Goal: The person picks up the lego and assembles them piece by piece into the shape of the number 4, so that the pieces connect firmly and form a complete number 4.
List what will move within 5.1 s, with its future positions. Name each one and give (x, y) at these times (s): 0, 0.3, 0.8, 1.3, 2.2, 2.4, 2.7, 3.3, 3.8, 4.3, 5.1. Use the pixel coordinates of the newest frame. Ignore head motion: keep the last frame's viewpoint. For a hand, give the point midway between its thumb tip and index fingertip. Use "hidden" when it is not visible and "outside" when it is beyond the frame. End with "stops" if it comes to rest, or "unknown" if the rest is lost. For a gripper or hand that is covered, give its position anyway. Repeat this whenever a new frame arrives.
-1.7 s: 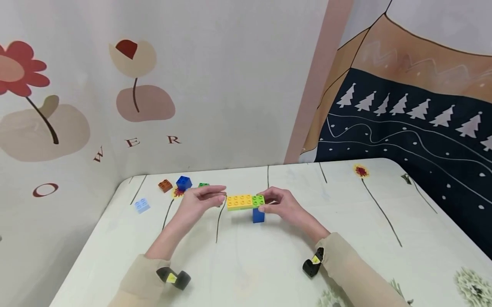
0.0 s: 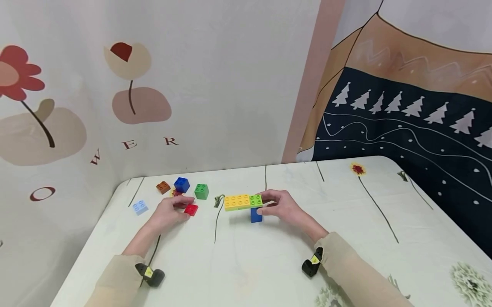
red lego plate: (191, 210) (193, 209) (194, 201) (214, 195) (249, 194) (252, 195) (255, 197) stops
left hand: (185, 209) (186, 210) (187, 202) (208, 196) (243, 195) (247, 196) (248, 198) stops

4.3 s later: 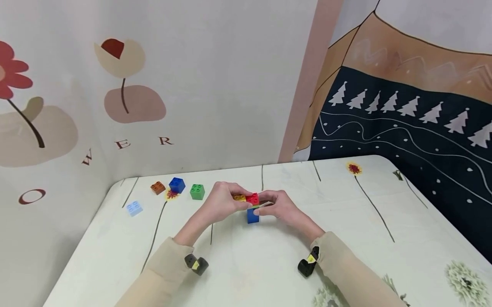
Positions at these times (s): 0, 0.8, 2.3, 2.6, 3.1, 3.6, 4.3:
green lego brick: (197, 192) (197, 192) (197, 192) (198, 192) (200, 192) (210, 188) (240, 188)
left hand: (245, 201) (244, 201) (189, 189) (189, 190) (192, 190) (201, 186) (232, 187)

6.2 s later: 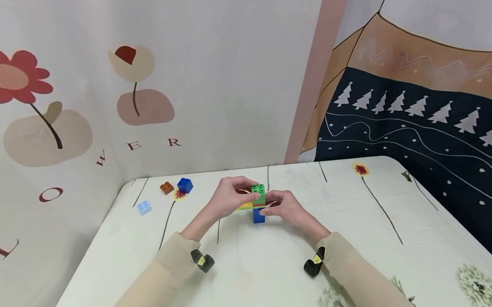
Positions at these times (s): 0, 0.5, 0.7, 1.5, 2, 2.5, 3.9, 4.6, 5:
dark blue lego brick: (184, 185) (184, 185) (184, 185) (184, 185) (184, 185) (190, 188) (229, 195) stops
left hand: (252, 192) (239, 184) (215, 177) (178, 178) (178, 181) (183, 185) (224, 193) stops

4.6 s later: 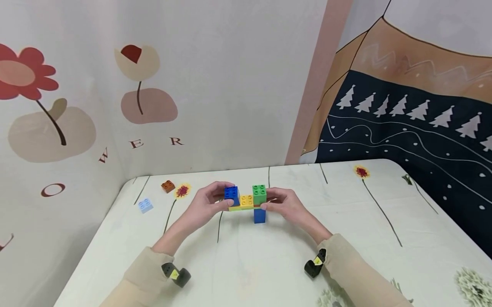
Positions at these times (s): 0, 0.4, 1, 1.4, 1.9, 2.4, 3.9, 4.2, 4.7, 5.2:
brown lego plate: (168, 186) (168, 186) (168, 186) (168, 186) (168, 186) (168, 186) (170, 186) (172, 183) (194, 177) (232, 175)
left hand: (227, 194) (227, 195) (228, 195) (229, 195) (212, 191) (164, 179) (160, 185) (164, 183) (185, 177) (225, 175)

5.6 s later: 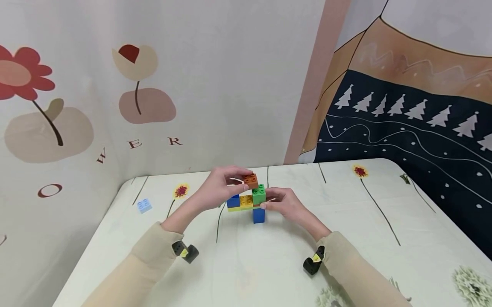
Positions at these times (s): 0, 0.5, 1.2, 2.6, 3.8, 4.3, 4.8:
brown lego plate: (251, 180) (258, 185) stops
left hand: (244, 181) (252, 186) (253, 186) (233, 183) (136, 197) (137, 201) (137, 202)

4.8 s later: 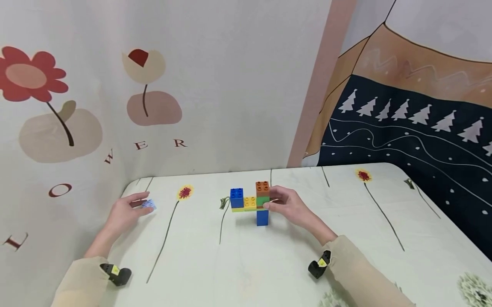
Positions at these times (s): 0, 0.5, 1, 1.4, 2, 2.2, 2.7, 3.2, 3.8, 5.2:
light blue lego plate: (149, 205) (152, 204) (176, 194) (213, 189) (237, 190) (237, 191) (237, 190) (236, 189) (237, 189) (235, 184)
left hand: (142, 202) (144, 203) (170, 192) (208, 189) (232, 191) (233, 192) (231, 191) (232, 191) (233, 191) (226, 192)

